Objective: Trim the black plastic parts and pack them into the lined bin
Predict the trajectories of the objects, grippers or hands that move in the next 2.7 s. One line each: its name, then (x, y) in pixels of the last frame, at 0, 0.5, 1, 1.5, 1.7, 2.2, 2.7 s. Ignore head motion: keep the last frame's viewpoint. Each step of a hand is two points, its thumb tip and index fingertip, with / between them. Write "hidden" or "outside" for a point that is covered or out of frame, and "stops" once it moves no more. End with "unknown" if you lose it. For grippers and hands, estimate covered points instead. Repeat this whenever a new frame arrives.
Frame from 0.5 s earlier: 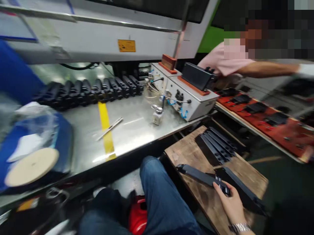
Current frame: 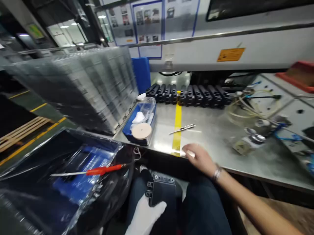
long black plastic housing: (163, 202) (157, 216) (154, 209) (149, 218) (149, 218) (146, 217) outside
metal trimming knife: (183, 129) (194, 142) (185, 215) (202, 213) outside outside (177, 212)
left hand: (165, 203)/(163, 192) (158, 200)/(157, 186) (146, 189)/(153, 190) (136, 190)/(150, 192) (133, 191)/(147, 192) (131, 197)/(141, 196) (153, 213)/(171, 216)
right hand: (179, 154)/(181, 151) (188, 141)/(192, 149) (191, 221)/(183, 212) (200, 220)/(191, 212) outside outside (168, 212)/(174, 224)

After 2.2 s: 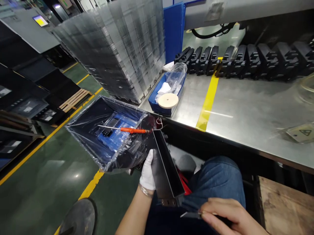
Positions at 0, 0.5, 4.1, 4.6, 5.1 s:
long black plastic housing: (166, 168) (181, 182) hidden hidden (175, 178)
metal trimming knife: (197, 215) (201, 169) (215, 159) (195, 174) (209, 165)
left hand: (154, 153)/(162, 154) (175, 165)/(190, 172) unknown
right hand: (200, 209)/(201, 218) (190, 167)/(194, 177) (215, 167)/(206, 153) (201, 184)/(191, 171) (211, 172)/(203, 164)

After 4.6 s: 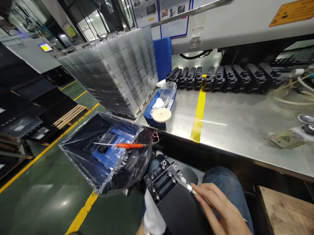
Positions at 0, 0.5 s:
metal trimming knife: (190, 189) (203, 178)
right hand: (199, 200)/(188, 187) (206, 186)/(198, 178)

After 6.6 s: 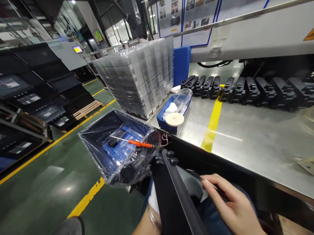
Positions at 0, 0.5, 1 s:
metal trimming knife: (204, 180) (203, 193) (201, 207)

